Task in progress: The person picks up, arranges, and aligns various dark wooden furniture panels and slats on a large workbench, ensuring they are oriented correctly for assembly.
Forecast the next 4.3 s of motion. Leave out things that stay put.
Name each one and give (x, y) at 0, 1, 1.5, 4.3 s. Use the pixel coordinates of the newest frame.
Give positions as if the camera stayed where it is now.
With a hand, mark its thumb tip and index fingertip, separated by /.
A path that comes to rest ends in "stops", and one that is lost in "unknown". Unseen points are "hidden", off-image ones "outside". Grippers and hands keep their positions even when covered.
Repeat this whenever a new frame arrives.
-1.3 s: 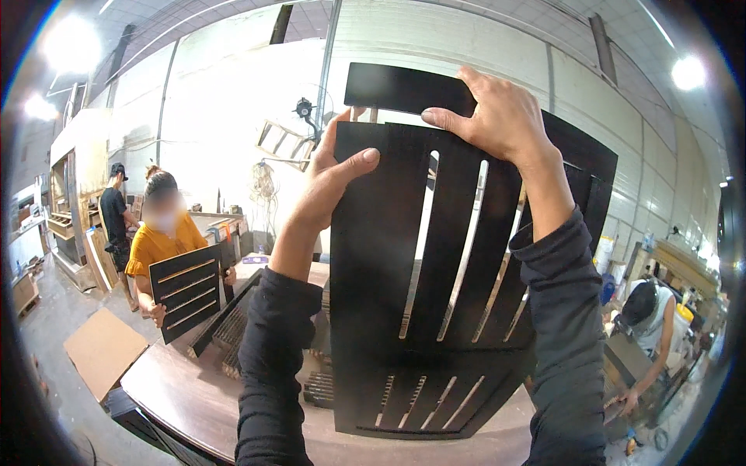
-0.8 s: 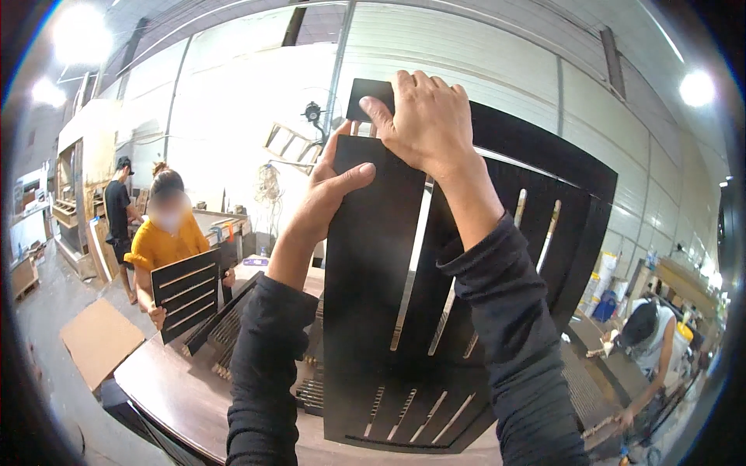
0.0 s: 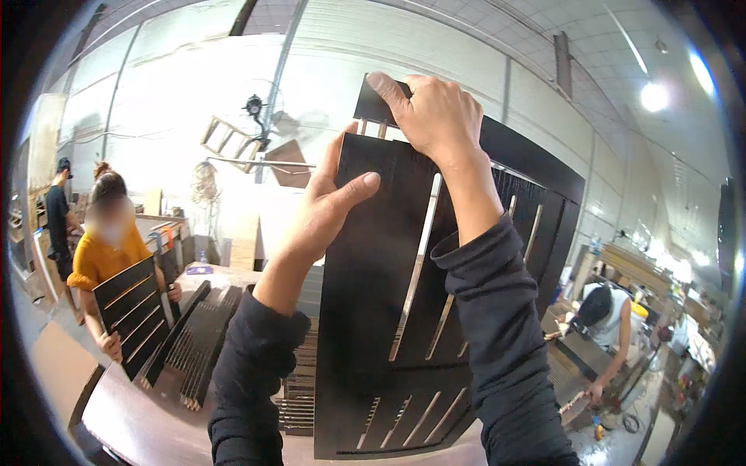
large black slotted wooden panel: (420, 303) (429, 322) (440, 316) (523, 370)
long black wooden rail: (501, 142) (539, 156) (545, 162) hidden
left hand: (378, 176)/(360, 130) (430, 168)/(357, 99) (385, 87)/(423, 86) unknown
right hand: (367, 81)/(405, 97) (412, 78)/(432, 94) (425, 86)/(444, 91) (641, 381)/(657, 352)

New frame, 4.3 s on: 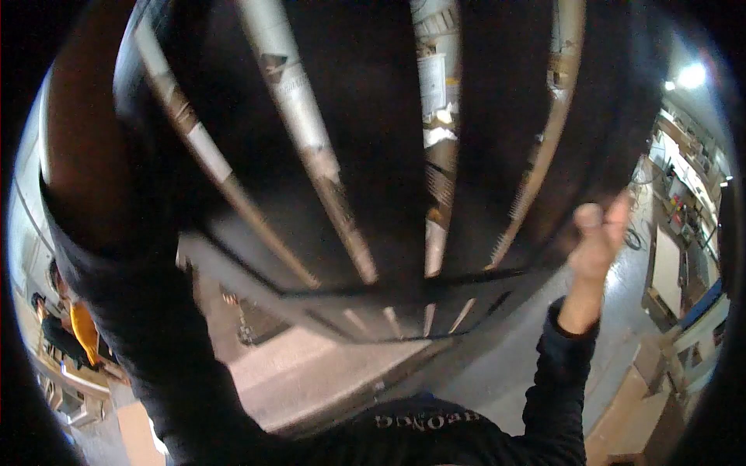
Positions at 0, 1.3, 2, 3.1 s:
large black slotted wooden panel: (373, 210) (293, 157) (296, 155) (297, 151)
right hand: (586, 210)/(609, 165) (346, 11)/outside (339, 11)/outside (327, 14)/outside

